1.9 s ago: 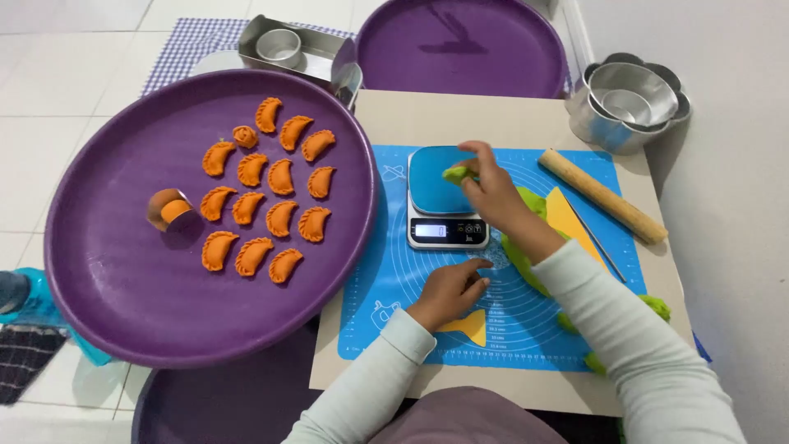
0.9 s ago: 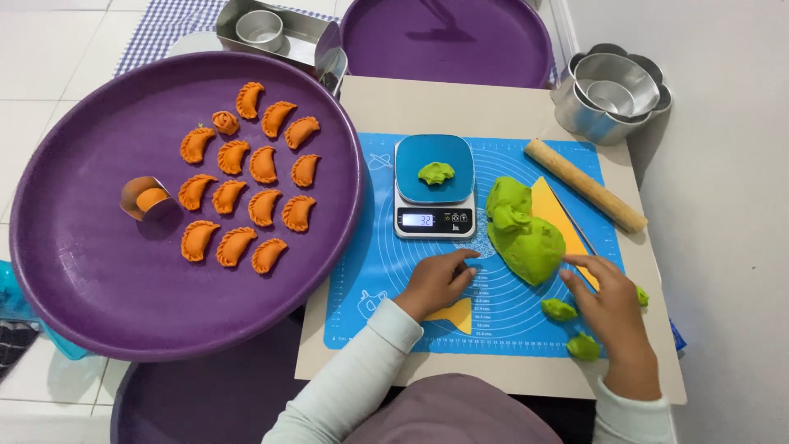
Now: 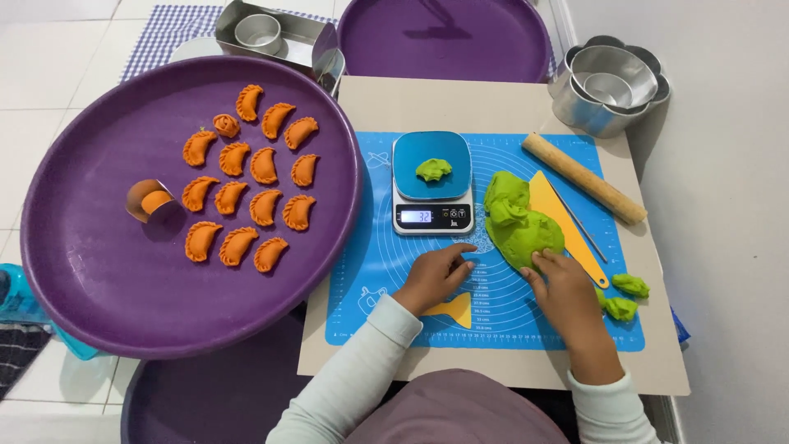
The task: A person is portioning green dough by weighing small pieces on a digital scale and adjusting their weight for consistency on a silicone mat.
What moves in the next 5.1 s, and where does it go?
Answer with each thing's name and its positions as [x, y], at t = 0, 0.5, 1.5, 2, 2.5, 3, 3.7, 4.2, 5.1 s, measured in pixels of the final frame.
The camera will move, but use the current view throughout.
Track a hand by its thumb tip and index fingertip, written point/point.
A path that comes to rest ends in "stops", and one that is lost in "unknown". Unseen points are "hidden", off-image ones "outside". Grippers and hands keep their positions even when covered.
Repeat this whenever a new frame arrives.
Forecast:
small green dough piece: [433, 170] [433, 170] [433, 170] [433, 170] [433, 170] [433, 170] [433, 170] [427, 173] [630, 249]
right hand: [523, 268]/[534, 256] [532, 236]/[538, 235] [496, 221]/[500, 209] [510, 221]/[503, 212] [526, 235]/[500, 219] [548, 262]/[516, 222] [532, 219]/[531, 212] [423, 176]/[431, 164] [630, 244]/[621, 233]

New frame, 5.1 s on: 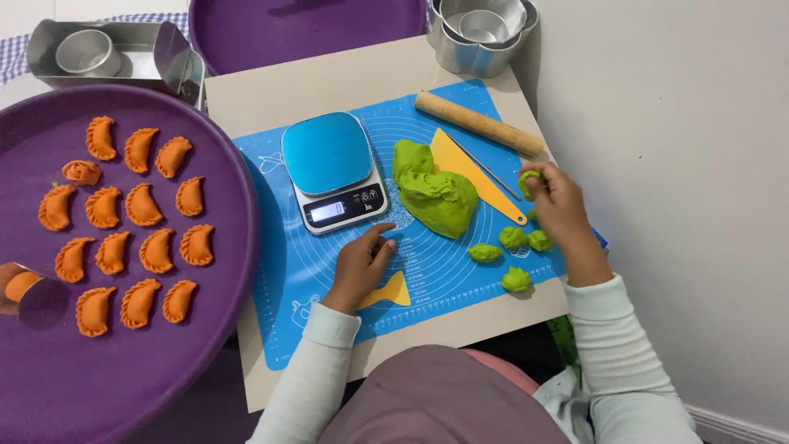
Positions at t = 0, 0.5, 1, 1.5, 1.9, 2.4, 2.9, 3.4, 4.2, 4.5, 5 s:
small green dough piece: [530, 184] [491, 198] stops
small green dough piece: hidden hidden hidden hidden [420, 173] [462, 162] [468, 156] [472, 168] [477, 188] [487, 191] [449, 141]
large green dough lump: [435, 191] [435, 191] [423, 179] [418, 187] [419, 192] [422, 193] [429, 190] [418, 194] [421, 195] [419, 195] [378, 198]
right hand: [531, 178]/[521, 170] [496, 199]/[489, 190] [404, 194]/[422, 172] [427, 172]/[418, 167] [417, 167]/[421, 171] [440, 157]/[459, 161] [470, 135]/[471, 151] [437, 200]/[435, 168] [462, 188]/[464, 183] [474, 179]/[473, 177] [431, 128]/[426, 141]

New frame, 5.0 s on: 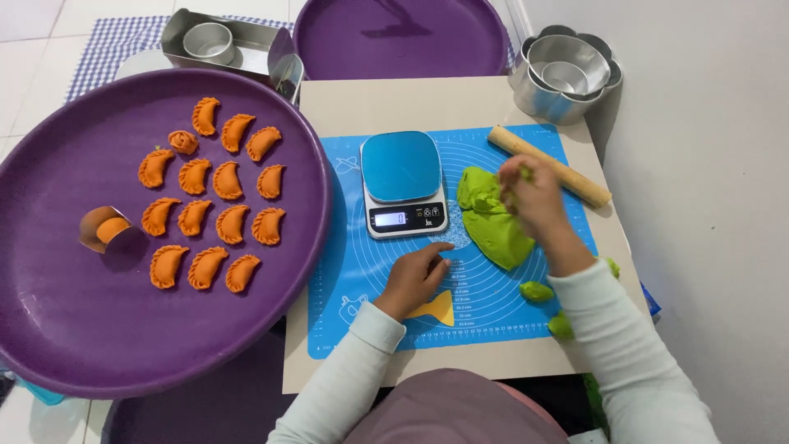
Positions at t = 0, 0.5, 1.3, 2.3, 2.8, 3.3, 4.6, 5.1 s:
small green dough piece: [524, 176] [476, 173] [406, 168] [404, 168] [401, 162] [402, 164] [405, 160] [411, 157]
left hand: [444, 263]/[452, 249] [433, 249]/[442, 244] [440, 258]/[449, 251] [431, 250]/[444, 245] stops
right hand: [507, 161]/[499, 173] [400, 179]/[374, 145] [523, 231]/[511, 217] [420, 173]/[416, 157] [414, 167]/[420, 170] [422, 166]/[416, 165] [420, 169]/[419, 165] [406, 161]/[418, 159]

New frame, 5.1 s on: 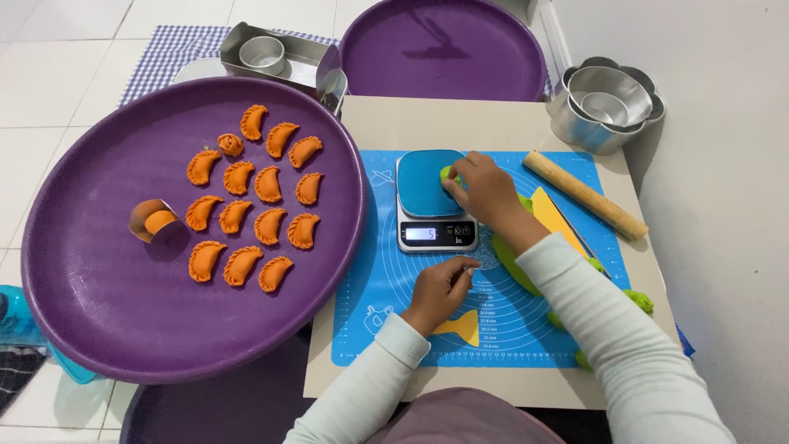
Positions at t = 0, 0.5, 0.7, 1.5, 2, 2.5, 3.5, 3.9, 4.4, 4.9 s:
right hand: [444, 180]/[456, 179] [561, 245]/[553, 219] [542, 251]/[537, 232] [462, 207]/[468, 197] [464, 194]/[460, 189] [480, 209]/[476, 188] [527, 224]/[524, 223] [456, 201]/[458, 188] [466, 197]/[459, 190] [514, 214]/[513, 209]

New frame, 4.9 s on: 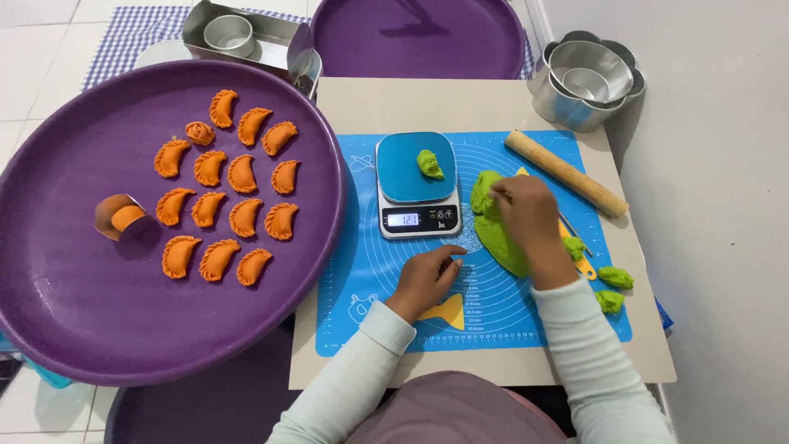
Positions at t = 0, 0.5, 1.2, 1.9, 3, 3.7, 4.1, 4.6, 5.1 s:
small green dough piece: [572, 248] [572, 248] [572, 248] [572, 248] [572, 248] [564, 244] [574, 262] [583, 263] [583, 263]
small green dough piece: [429, 164] [429, 164] [429, 164] [521, 171] hidden [628, 249] stops
large green dough lump: [498, 226] [498, 226] [498, 226] [498, 226] [498, 226] [498, 226] [498, 226] [517, 227] [509, 231]
right hand: [495, 195]/[493, 190] [510, 219]/[504, 209] [436, 193]/[438, 165] [534, 161]/[528, 147] [617, 251]/[615, 231] [576, 249]/[566, 229] [586, 268]/[570, 251] [467, 208]/[489, 172] [469, 194]/[484, 188]

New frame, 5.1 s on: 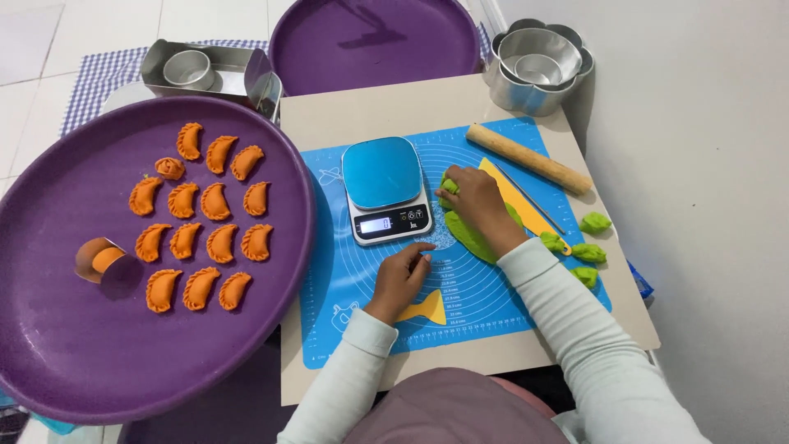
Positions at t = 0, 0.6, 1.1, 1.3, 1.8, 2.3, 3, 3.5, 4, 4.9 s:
small green dough piece: hidden [465, 192] [485, 188] [496, 186] [518, 168] [387, 160] [384, 186] [384, 186] [381, 191] [393, 244]
left hand: [427, 258]/[434, 248] [471, 224]/[463, 166] [474, 214]/[476, 178] [475, 213]/[478, 190] [473, 209]/[475, 186] [370, 225]/[368, 205] [353, 231]/[352, 216] [350, 230]/[353, 218] [350, 227]/[354, 215] [410, 238]/[407, 243]
right hand: [435, 191]/[449, 183] [454, 192]/[464, 192] [469, 174]/[475, 185] [480, 169]/[487, 183] [494, 152]/[502, 163] [385, 160]/[386, 151] [462, 197]/[454, 185] [443, 216]/[436, 207] [389, 186]/[388, 177] [400, 235]/[395, 229]

